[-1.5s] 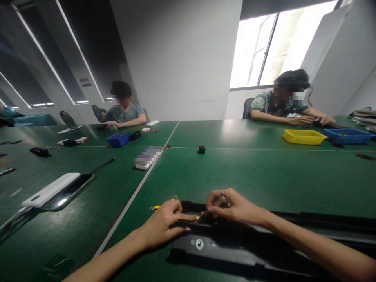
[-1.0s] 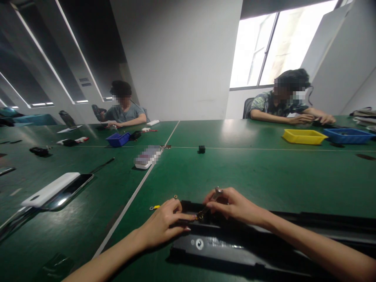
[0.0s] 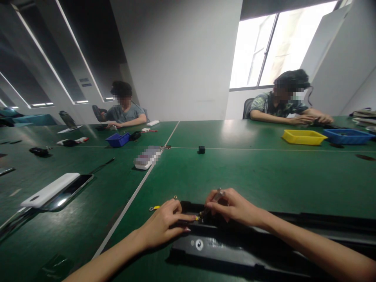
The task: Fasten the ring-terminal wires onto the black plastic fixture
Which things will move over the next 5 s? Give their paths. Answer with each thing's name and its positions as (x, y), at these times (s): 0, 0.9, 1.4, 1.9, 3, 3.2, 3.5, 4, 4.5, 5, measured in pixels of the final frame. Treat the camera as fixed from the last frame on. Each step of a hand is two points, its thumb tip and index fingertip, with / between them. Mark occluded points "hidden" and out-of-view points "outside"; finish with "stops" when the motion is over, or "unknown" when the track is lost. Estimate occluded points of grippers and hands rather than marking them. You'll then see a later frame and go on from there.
small metal screwdriver: (213, 202) (214, 204) (216, 206) (214, 202) (217, 205) (220, 208) (218, 207) (217, 205) (218, 205) (214, 203)
right hand: (207, 205)/(207, 210) (208, 209)/(206, 209) (208, 212)/(210, 215) (206, 208)/(208, 211) (206, 211)/(211, 213) (207, 214)/(212, 216) (207, 212)/(211, 214) (207, 207)/(211, 208) (211, 212)/(217, 211) (209, 207)/(215, 207)

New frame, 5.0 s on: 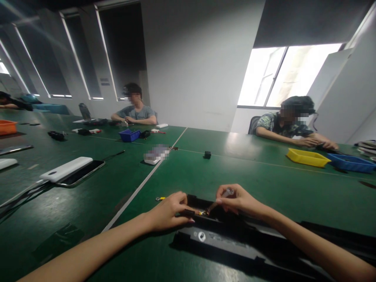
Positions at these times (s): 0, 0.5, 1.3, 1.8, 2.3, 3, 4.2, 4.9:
right hand: (215, 201)/(219, 204) (216, 204)/(221, 209) (215, 196)/(220, 206) (214, 197)/(216, 204) (214, 201)/(216, 210) (215, 199)/(216, 207) (214, 201)/(216, 210) (214, 204)/(217, 214)

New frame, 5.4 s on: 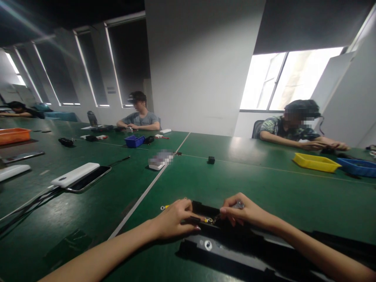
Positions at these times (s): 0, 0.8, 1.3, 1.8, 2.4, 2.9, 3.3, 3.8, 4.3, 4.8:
right hand: (219, 210)/(223, 220) (219, 212)/(224, 221) (219, 208)/(219, 216) (220, 216)/(224, 223) (220, 213)/(224, 222) (221, 214)/(224, 222) (223, 221)/(223, 225) (220, 213)/(221, 221) (222, 218)/(218, 218) (222, 219)/(223, 224)

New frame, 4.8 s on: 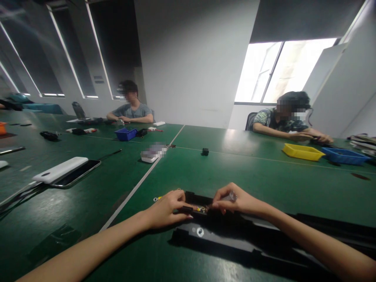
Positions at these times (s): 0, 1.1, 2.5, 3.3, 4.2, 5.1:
right hand: (213, 207)/(214, 211) (212, 206)/(214, 210) (211, 197)/(213, 206) (211, 204)/(215, 210) (211, 199)/(212, 208) (212, 204)/(214, 210)

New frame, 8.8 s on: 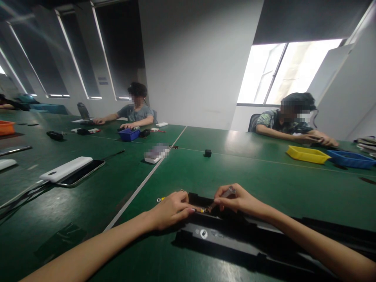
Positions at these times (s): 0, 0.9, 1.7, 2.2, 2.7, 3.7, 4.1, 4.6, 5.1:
right hand: (214, 200)/(216, 205) (215, 203)/(216, 206) (216, 207)/(216, 209) (215, 203)/(215, 207) (215, 206)/(215, 209) (218, 205)/(215, 203) (225, 207)/(218, 203) stops

